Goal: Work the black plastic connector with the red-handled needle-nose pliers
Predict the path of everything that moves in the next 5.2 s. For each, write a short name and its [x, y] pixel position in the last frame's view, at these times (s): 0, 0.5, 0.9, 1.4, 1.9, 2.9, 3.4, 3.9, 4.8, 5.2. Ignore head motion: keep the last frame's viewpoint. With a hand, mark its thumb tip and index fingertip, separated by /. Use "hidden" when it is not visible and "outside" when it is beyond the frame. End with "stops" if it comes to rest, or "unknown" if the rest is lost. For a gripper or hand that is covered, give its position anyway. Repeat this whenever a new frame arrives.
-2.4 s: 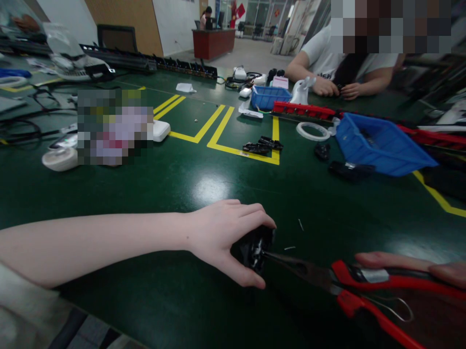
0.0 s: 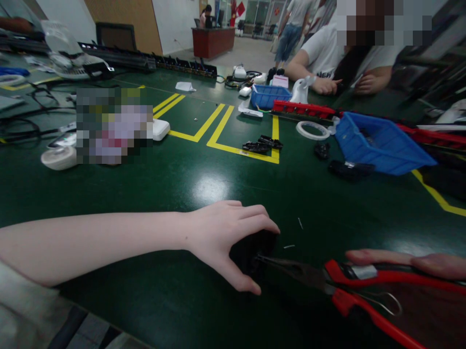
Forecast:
red-handled needle-nose pliers: hidden hidden hidden [351, 258] [352, 260] [355, 262] [349, 262] [341, 262] [341, 266] [337, 264]
black plastic connector: [253, 252] [251, 252] [249, 249] [254, 239] [255, 241] [254, 250] [256, 249] [256, 250] [256, 252] [254, 255]
left hand: [260, 293]/[278, 234] [255, 284]/[279, 232] [250, 261]/[281, 237] [258, 264]/[278, 221] [260, 260]/[274, 226] [264, 274]/[248, 240] [269, 276]/[248, 240] [264, 280]/[248, 240] [263, 278]/[254, 245] [262, 283]/[247, 249]

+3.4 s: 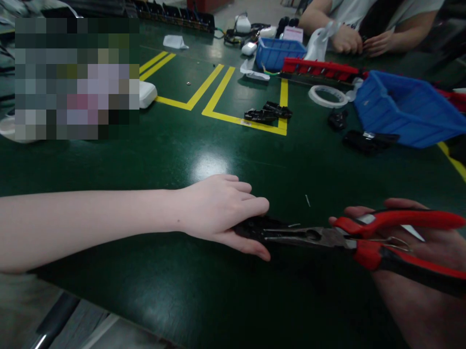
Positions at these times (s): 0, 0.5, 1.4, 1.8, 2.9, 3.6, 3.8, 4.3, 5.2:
red-handled needle-nose pliers: [364, 241] [355, 241] [359, 247] [351, 244] [357, 254] [356, 255] [359, 255] [360, 245] [356, 235]
left hand: [273, 258]/[249, 219] [268, 261]/[249, 219] [266, 259]/[257, 224] [265, 264]/[249, 229] [263, 264]/[246, 229] [264, 265]/[247, 229] [264, 263]/[248, 229] [270, 255]/[253, 218] [274, 244]/[253, 212]
right hand: outside/[386, 206] [464, 245]/[389, 209] outside/[392, 209] [442, 239]/[375, 211] [444, 284]/[403, 217] [440, 293]/[415, 217] outside/[412, 217] outside/[407, 205] [426, 228]/[394, 202]

